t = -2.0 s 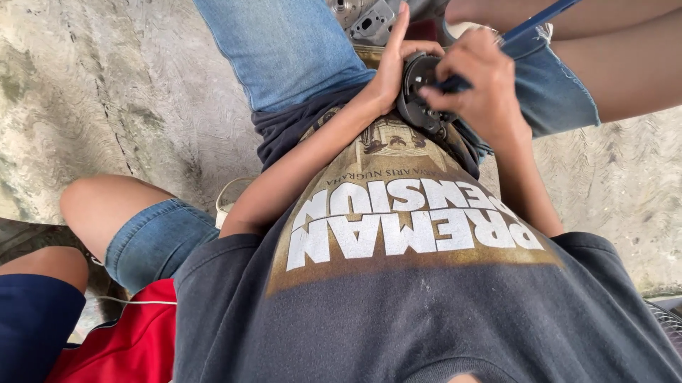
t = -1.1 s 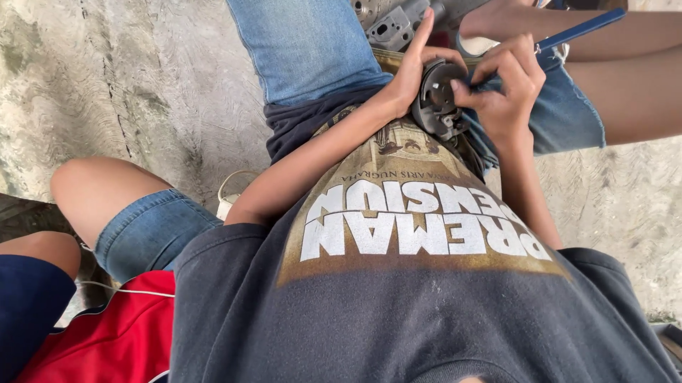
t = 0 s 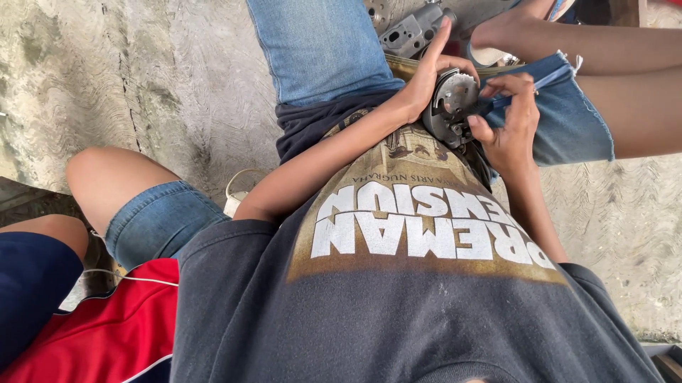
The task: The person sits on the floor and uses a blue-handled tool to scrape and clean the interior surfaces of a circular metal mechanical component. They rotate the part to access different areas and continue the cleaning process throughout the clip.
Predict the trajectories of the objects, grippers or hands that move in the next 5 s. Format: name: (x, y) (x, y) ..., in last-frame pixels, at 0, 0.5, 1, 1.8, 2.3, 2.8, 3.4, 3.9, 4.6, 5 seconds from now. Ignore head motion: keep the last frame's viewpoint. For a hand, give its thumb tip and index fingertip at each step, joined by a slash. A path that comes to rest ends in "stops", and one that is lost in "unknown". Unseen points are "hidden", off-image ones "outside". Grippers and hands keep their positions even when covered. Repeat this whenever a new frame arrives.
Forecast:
long blue-handled tool: (526, 87) (532, 69) (540, 71) (516, 82) (537, 80) (551, 64) (524, 67) (516, 64) (594, 42) (561, 73)
left hand: (447, 29)/(482, 76) (446, 25)/(475, 82) (446, 24)/(475, 85) (449, 21)/(471, 86) (449, 23)/(475, 84) (448, 24)/(479, 80) (451, 23)/(456, 90) (455, 24)/(463, 93) (446, 30)/(482, 78) (435, 16)/(491, 64)
right hand: (471, 119)/(493, 84) (458, 95)/(487, 79) (461, 98)/(481, 93) (431, 122)/(443, 116) (449, 108)/(465, 104) (456, 90)/(478, 88) (434, 115)/(459, 108) (435, 116)/(463, 95) (503, 60)/(559, 21) (517, 83)/(546, 58)

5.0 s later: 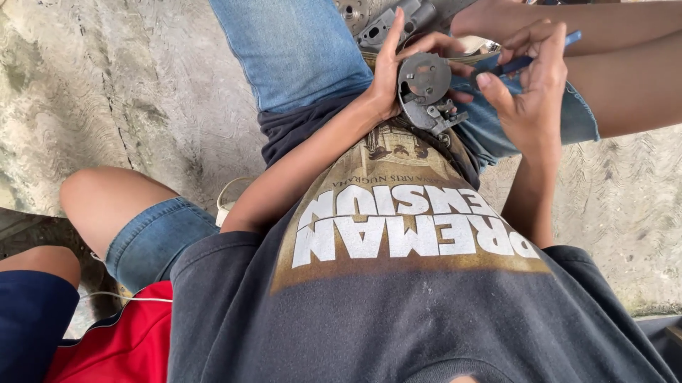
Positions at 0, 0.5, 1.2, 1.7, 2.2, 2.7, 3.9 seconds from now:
round gray metal mechanical part: (426, 93) (419, 107) (414, 96) (406, 82) (400, 76) (407, 93) (411, 95)
long blue-handled tool: (529, 60) (510, 55) (526, 83) (503, 98) (499, 91) (499, 94) (523, 87)
left hand: (400, 11)/(461, 55) (408, 12)/(446, 87) (388, 8)/(486, 44) (348, 11)/(456, 1) (357, 12)/outside (358, 9)/(463, 14) (364, 17)/(454, 32)
right hand: (485, 73)/(514, 45) (430, 108)/(461, 104) (449, 120)/(461, 84) (426, 144)/(434, 88) (424, 135)/(434, 97) (422, 142)/(430, 101) (446, 136)/(460, 102)

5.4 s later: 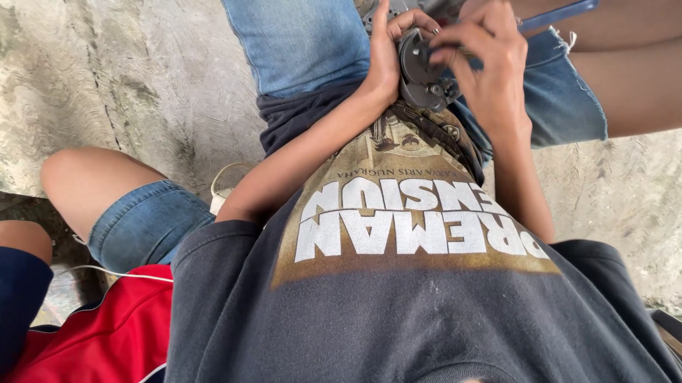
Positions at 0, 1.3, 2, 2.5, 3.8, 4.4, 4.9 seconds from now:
long blue-handled tool: (519, 28) (522, 37) (522, 34) (520, 35) (508, 44) (540, 23) (519, 20)
right hand: (428, 46)/(435, 39) (431, 59)/(436, 50) (434, 64)/(441, 58) (429, 72)/(430, 68) (423, 87)/(424, 81) (448, 46)/(454, 38) (434, 66)/(437, 55)

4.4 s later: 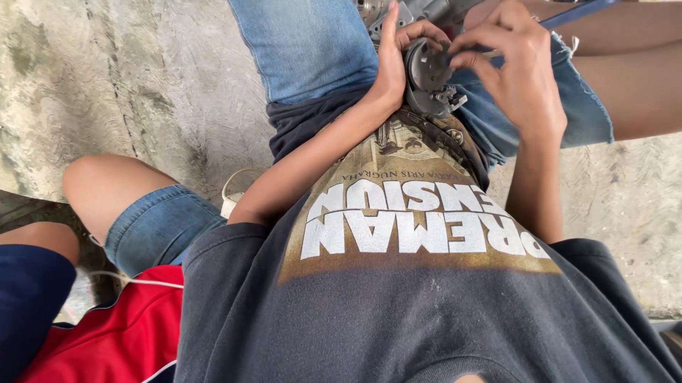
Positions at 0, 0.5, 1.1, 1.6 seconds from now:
long blue-handled tool: (537, 30) (516, 27) (520, 33) (517, 24)
right hand: (449, 53)/(454, 45) (435, 73)/(438, 62) (435, 64)/(441, 56) (434, 60)/(435, 54)

